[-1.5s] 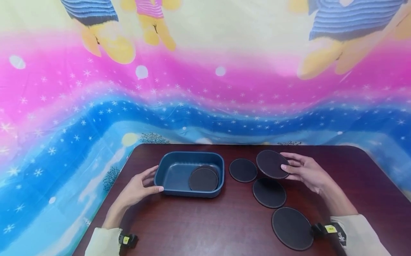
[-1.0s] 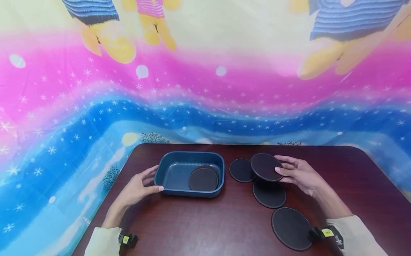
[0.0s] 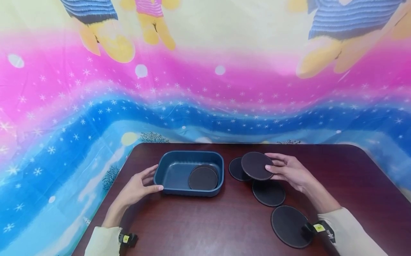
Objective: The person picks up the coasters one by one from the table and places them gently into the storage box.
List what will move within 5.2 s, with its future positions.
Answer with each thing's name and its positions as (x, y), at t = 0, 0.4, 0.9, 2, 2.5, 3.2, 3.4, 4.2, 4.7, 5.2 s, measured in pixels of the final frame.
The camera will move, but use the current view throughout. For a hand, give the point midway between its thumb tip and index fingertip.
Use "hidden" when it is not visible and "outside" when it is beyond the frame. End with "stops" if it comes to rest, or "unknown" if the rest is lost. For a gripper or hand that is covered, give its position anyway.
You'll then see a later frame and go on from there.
round dark brown coaster: (258, 166) (251, 165) (244, 166) (224, 164) (218, 163) (212, 163) (210, 164) (207, 166) (207, 171) (206, 174)
right hand: (269, 160) (263, 160) (255, 160) (234, 158) (228, 157) (223, 157) (221, 157) (216, 158) (213, 160) (229, 159)

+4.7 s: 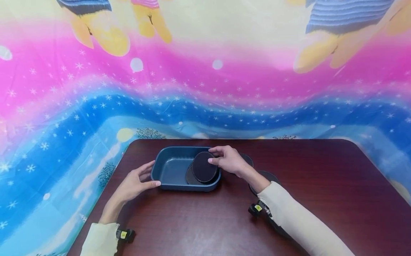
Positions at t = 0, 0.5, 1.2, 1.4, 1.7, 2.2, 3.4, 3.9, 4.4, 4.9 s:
round dark brown coaster: (287, 219) (287, 219) (287, 219) (287, 219) (287, 219) (287, 219) (288, 220) (291, 206) (282, 171) (271, 161)
right hand: (210, 156) (227, 155) (267, 171) (275, 176) (284, 187) (292, 208) (290, 216) (296, 196) (294, 166) (284, 157)

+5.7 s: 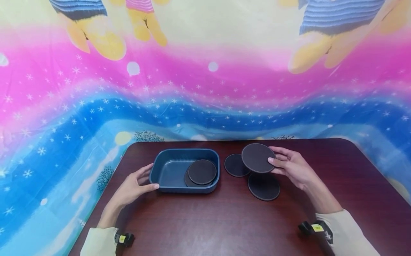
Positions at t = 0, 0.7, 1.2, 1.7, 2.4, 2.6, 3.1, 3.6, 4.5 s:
round dark brown coaster: (259, 158) (251, 156) (244, 158) (241, 158) (236, 159) (235, 159) (228, 160) (221, 160) (206, 163)
right hand: (271, 153) (263, 152) (257, 152) (252, 153) (248, 154) (246, 154) (240, 154) (231, 155) (216, 156)

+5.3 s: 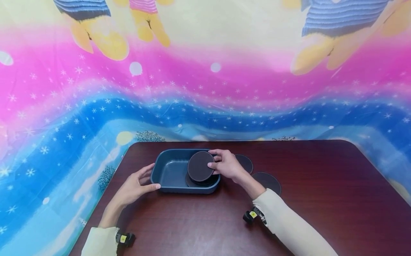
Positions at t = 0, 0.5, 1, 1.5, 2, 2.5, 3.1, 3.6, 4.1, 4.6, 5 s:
round dark brown coaster: (201, 166) (199, 175) stops
round dark brown coaster: (265, 186) (265, 186) (265, 186) (265, 186) (266, 189) (266, 189) (266, 189) (268, 185) (269, 185) (270, 181) (270, 174)
right hand: (210, 158) (219, 158) (259, 164) (269, 176) (269, 185) (267, 183) (267, 186) (272, 178) (275, 176) (279, 171) (281, 167)

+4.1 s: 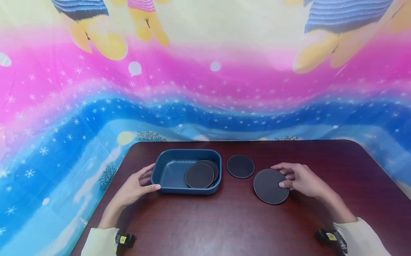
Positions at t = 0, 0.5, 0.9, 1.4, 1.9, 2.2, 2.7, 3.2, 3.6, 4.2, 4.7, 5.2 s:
round dark brown coaster: (271, 186) (272, 182) (272, 175) (273, 169) (270, 168) (267, 166) (258, 165) (249, 162) (242, 163) (233, 163) (228, 163) (223, 162)
right hand: (277, 177) (281, 172) (283, 168) (284, 165) (283, 163) (280, 160) (271, 159) (263, 157) (256, 158) (246, 157) (241, 157) (235, 157)

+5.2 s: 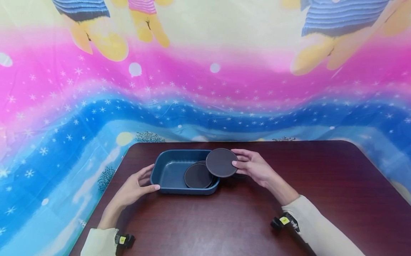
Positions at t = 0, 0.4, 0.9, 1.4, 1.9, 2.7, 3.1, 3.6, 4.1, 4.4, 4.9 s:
round dark brown coaster: (222, 162) (217, 162) (211, 163) (206, 164) (202, 165) (200, 168) (199, 169) (199, 175) stops
right hand: (234, 157) (230, 156) (223, 156) (217, 157) (212, 158) (209, 159) (207, 161) (209, 158) (220, 155) (230, 154) (243, 156)

